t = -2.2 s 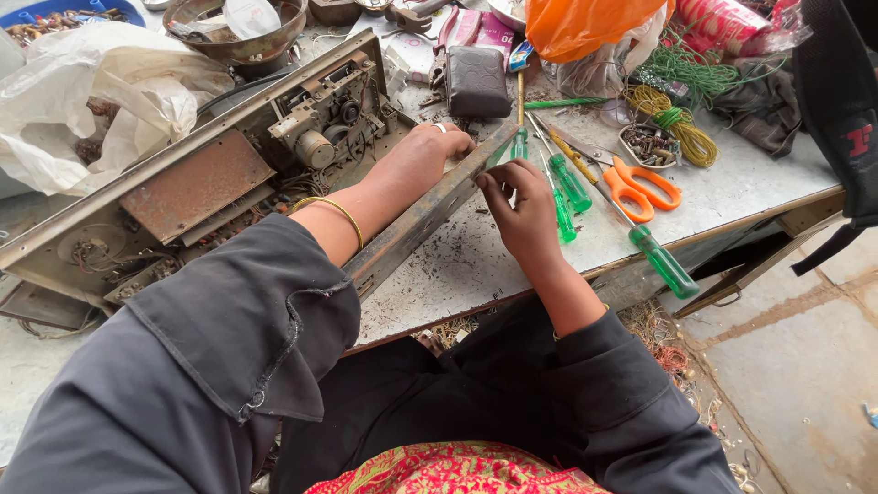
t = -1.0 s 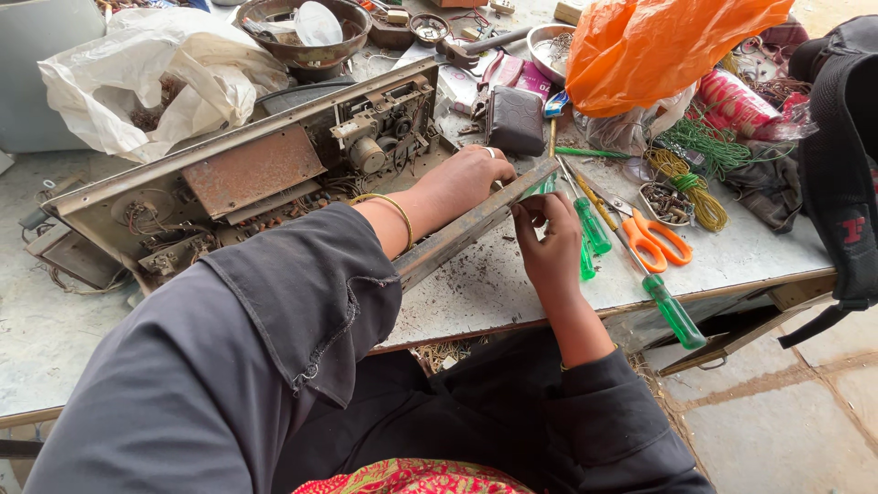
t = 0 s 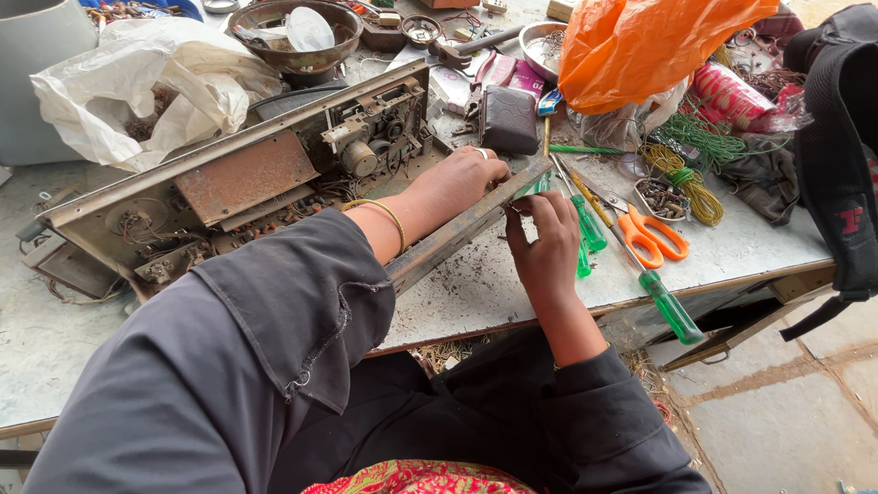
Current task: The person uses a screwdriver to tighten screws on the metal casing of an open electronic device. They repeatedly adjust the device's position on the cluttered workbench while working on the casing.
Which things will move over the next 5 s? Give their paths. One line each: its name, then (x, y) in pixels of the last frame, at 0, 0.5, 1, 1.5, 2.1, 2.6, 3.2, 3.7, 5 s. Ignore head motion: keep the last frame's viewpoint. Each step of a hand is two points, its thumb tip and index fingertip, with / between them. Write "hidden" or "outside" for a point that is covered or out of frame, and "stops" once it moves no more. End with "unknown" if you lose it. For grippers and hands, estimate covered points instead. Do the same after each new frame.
left hand: (496, 192)/(503, 182) (501, 198)/(497, 186) (504, 205)/(501, 193) (505, 202)/(502, 185) (501, 201)/(509, 181) (503, 197)/(507, 183) (501, 198)/(501, 185) (506, 200)/(503, 187) (508, 206)/(501, 186)

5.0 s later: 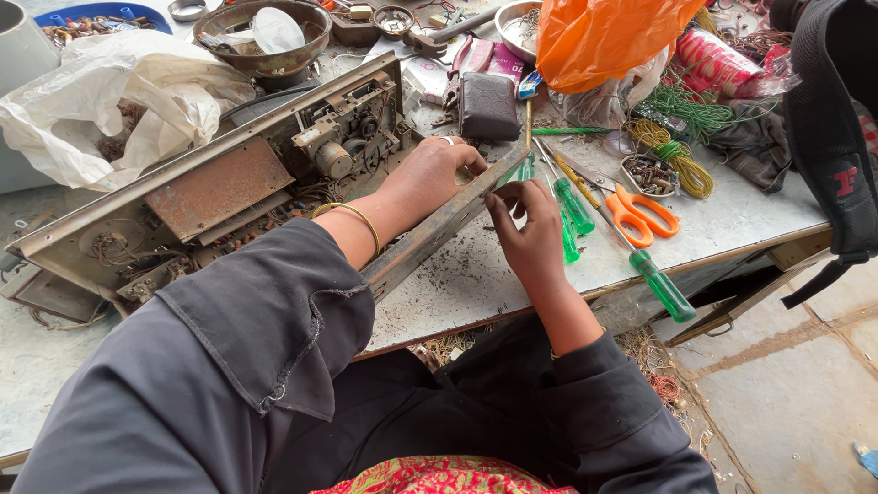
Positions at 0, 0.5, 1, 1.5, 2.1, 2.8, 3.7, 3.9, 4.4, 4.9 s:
right hand: (491, 198)/(498, 200) (490, 197)/(495, 199) (491, 197)/(498, 199) (489, 199)/(498, 199) (490, 198)/(499, 201) (498, 195)/(502, 199) (505, 189)/(500, 197) (507, 189)/(502, 194) (499, 196)/(502, 199) (517, 199)/(520, 198)

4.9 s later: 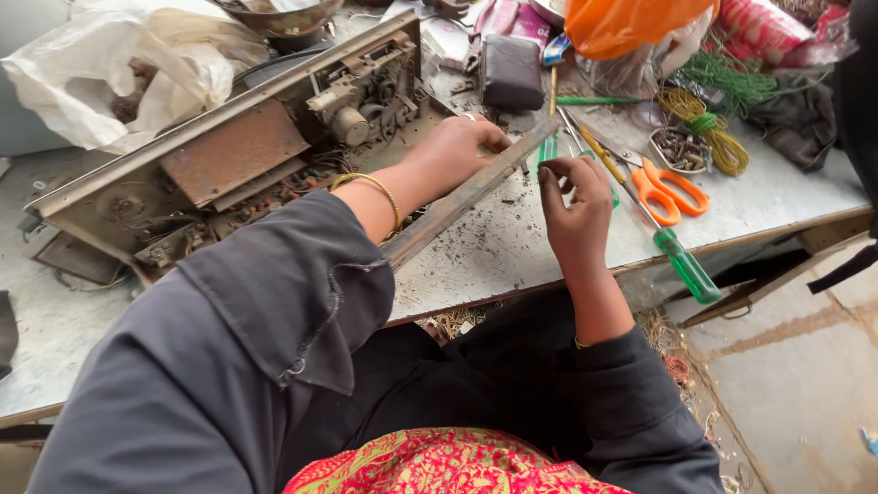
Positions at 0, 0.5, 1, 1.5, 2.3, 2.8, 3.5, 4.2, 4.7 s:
small green-handled screwdriver: (590, 162) (582, 192) (565, 215) (564, 222) (562, 219) (563, 219) (559, 222) stops
right hand: (542, 173)/(545, 173) (576, 208)/(592, 189) (578, 220)/(570, 205) (574, 222)/(561, 216) (560, 227)/(559, 213) (557, 225)/(561, 212) stops

